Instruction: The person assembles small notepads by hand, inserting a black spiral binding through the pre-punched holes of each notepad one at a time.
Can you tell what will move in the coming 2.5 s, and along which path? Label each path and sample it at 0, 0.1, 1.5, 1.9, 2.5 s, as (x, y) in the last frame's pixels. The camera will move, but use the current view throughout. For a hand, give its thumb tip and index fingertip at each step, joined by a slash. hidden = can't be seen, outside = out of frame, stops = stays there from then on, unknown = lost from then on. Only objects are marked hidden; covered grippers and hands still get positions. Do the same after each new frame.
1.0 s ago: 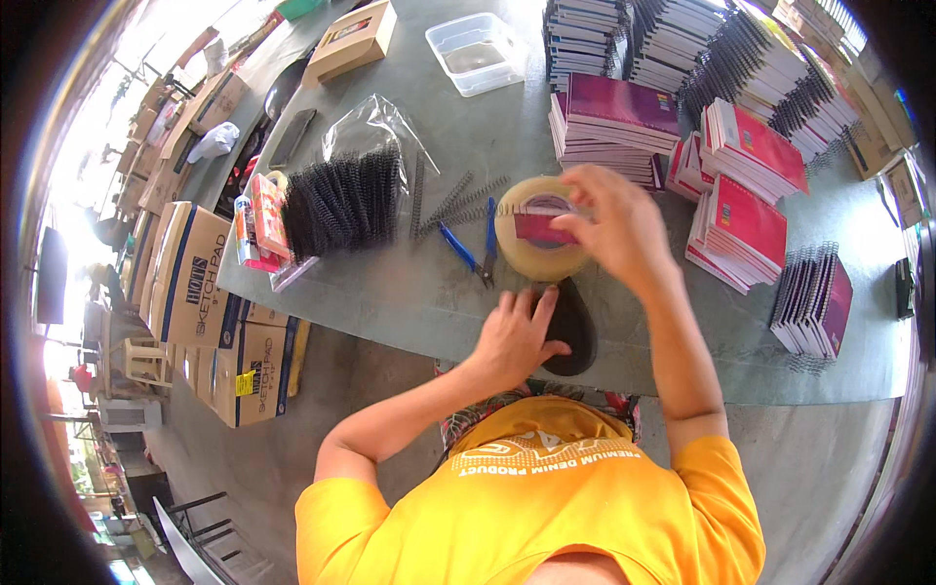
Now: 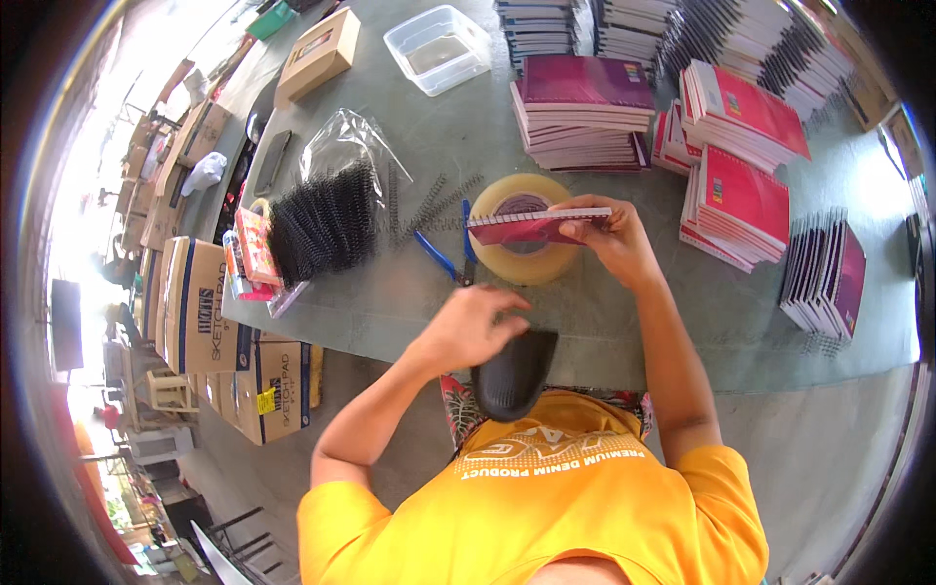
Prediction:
small maroon notepad with black spiral: (535, 227) (531, 225) (533, 223) (546, 221) (558, 227)
black rounded rubber pad: (513, 371) (490, 327) (557, 322) (566, 331) (566, 331)
left hand: (509, 321)/(511, 300) (500, 292)/(481, 259) (540, 303)/(537, 272) (522, 228)/(531, 195) (541, 228)/(538, 204)
right hand: (555, 227)/(547, 208) (554, 227)/(545, 208) (552, 232)/(539, 211) (560, 220)/(550, 200) (576, 226)/(564, 209)

